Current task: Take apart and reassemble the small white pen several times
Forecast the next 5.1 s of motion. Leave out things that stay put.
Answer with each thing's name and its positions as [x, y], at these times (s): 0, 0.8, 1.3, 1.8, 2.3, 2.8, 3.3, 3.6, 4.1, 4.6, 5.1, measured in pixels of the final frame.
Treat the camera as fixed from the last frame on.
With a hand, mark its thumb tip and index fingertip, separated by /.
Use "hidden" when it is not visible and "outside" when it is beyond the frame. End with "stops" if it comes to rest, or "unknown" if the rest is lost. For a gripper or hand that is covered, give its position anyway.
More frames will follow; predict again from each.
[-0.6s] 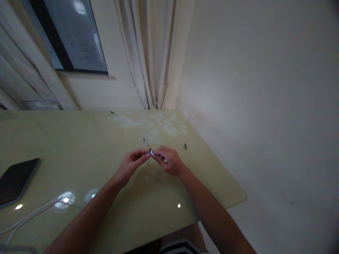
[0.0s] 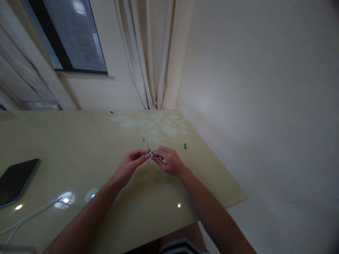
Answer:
black and silver razor handle: [158, 156] [187, 142] [157, 153] [159, 154] [159, 155] [159, 153] [179, 138] [193, 140] [194, 147] stops
white toothbrush: [145, 144] [145, 144] [145, 144] [145, 144] [145, 144] [145, 144] [145, 144] [145, 144] [157, 141] [206, 131] [194, 134]
razor blade cartridge: [149, 152] [185, 140] [151, 150] [150, 151] [149, 154] [147, 151] [171, 132] [188, 135] [187, 139] stops
razor blade cartridge: [185, 146] [185, 146] [185, 146] [185, 146] [185, 146] [185, 146] [185, 146] [185, 146] [185, 146] [185, 146] [168, 150]
left hand: [150, 155]/[151, 154] [147, 161]/[145, 155] [151, 154]/[152, 152] [150, 157]/[149, 148] [150, 158]/[150, 149] [148, 155]/[148, 147] [145, 153]/[142, 154] [149, 158]/[140, 163] [146, 154]/[143, 160] [179, 150]/[178, 145] [167, 153]/[165, 148]
right hand: [151, 159]/[151, 158] [186, 144]/[186, 144] [154, 156]/[153, 156] [154, 155]/[152, 156] [153, 156]/[151, 157] [153, 154]/[151, 154] [174, 137]/[171, 136] [188, 139]/[189, 140] [176, 135]/[174, 141] [193, 132]/[187, 136] [176, 136]/[174, 140]

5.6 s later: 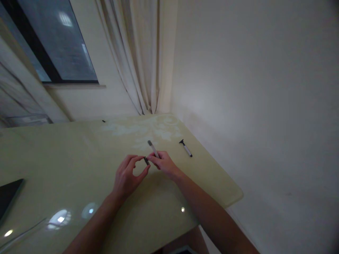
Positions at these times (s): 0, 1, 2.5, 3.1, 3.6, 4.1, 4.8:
white toothbrush: [154, 150] [141, 156] [138, 157] [140, 157] stops
razor blade cartridge: [146, 161] [144, 158] [145, 159] [140, 155] stops
left hand: [147, 165]/[144, 157] [143, 155]/[149, 161] [148, 163]/[146, 151] [143, 158]/[141, 149] stops
right hand: [147, 157]/[149, 161] [147, 160]/[148, 158] [147, 159]/[145, 163] [151, 153]/[150, 156] [150, 154]/[149, 155] stops

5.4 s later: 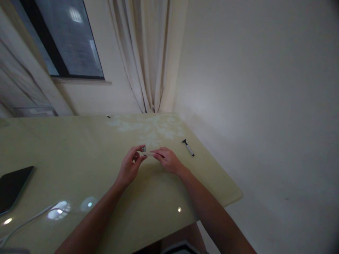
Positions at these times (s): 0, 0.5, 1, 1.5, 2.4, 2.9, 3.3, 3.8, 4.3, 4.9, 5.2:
white toothbrush: [150, 154] [151, 153] [152, 151] [156, 149] [154, 150] [155, 149] [152, 153] [154, 151] stops

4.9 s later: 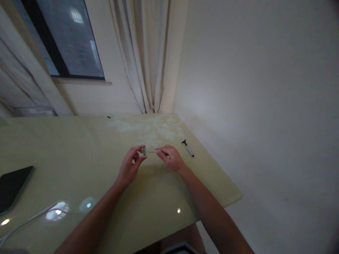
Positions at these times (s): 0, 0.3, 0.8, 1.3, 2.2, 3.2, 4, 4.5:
white toothbrush: [155, 152] [156, 150] [158, 148] [156, 151] [157, 149] [155, 152] [197, 142] [196, 143]
razor blade cartridge: [145, 152] [146, 152] [147, 152] [145, 152] [147, 153] [146, 153] [176, 147] [176, 148]
left hand: [145, 155]/[145, 147] [146, 156]/[147, 148] [147, 157]/[148, 148] [146, 156]/[146, 147] [148, 157]/[148, 149] [146, 157]/[147, 148] [177, 151]/[177, 146] [178, 150]/[176, 146]
right hand: [155, 153]/[153, 152] [156, 152]/[154, 151] [158, 150]/[157, 150] [157, 151]/[157, 151] [156, 151]/[156, 150] [157, 151]/[157, 152] [192, 144]/[190, 145] [192, 145]/[190, 145]

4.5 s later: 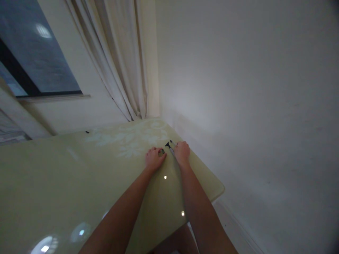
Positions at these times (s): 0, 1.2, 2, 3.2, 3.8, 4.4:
black and silver razor handle: [172, 150] [171, 146] [120, 166] [116, 170] [114, 167] [133, 163]
white toothbrush: [174, 145] [170, 146] [170, 146] [119, 160] [119, 162] [118, 166]
razor blade cartridge: [167, 144] [167, 144] [116, 158] [112, 160] [110, 160] [130, 152]
razor blade cartridge: [162, 152] [140, 161] [104, 170] [100, 173] stops
left hand: [165, 154]/[162, 149] [142, 163]/[141, 159] [108, 171]/[108, 168] [104, 173]/[107, 170] [118, 171]/[113, 179] [131, 174]/[129, 180]
right hand: [178, 145]/[177, 146] [171, 148]/[172, 147] [121, 164]/[120, 163] [127, 167]/[124, 165] [124, 170]/[122, 165] [129, 159]/[129, 163]

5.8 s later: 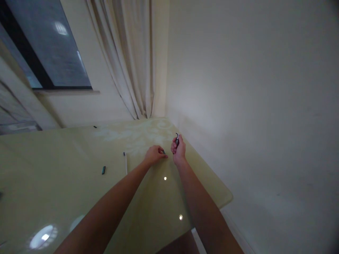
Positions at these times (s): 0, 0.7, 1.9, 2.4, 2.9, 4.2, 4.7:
black and silver razor handle: [177, 141] [164, 148] [146, 161] [145, 161] [139, 160] [138, 165] [139, 165]
razor blade cartridge: [104, 170] [105, 169] [126, 164] [126, 163] [124, 162] [123, 166] [124, 166]
left hand: [166, 157]/[164, 152] [110, 169]/[107, 161] [129, 166]/[131, 162] [131, 166]/[131, 158] [129, 167]/[129, 158] [129, 171]/[130, 162] [129, 171]/[130, 162]
right hand: [180, 133]/[174, 140] [163, 137]/[160, 146] [133, 164]/[131, 163] [130, 167]/[131, 163] [135, 160]/[132, 165] [133, 165]/[129, 172] [134, 165]/[131, 172]

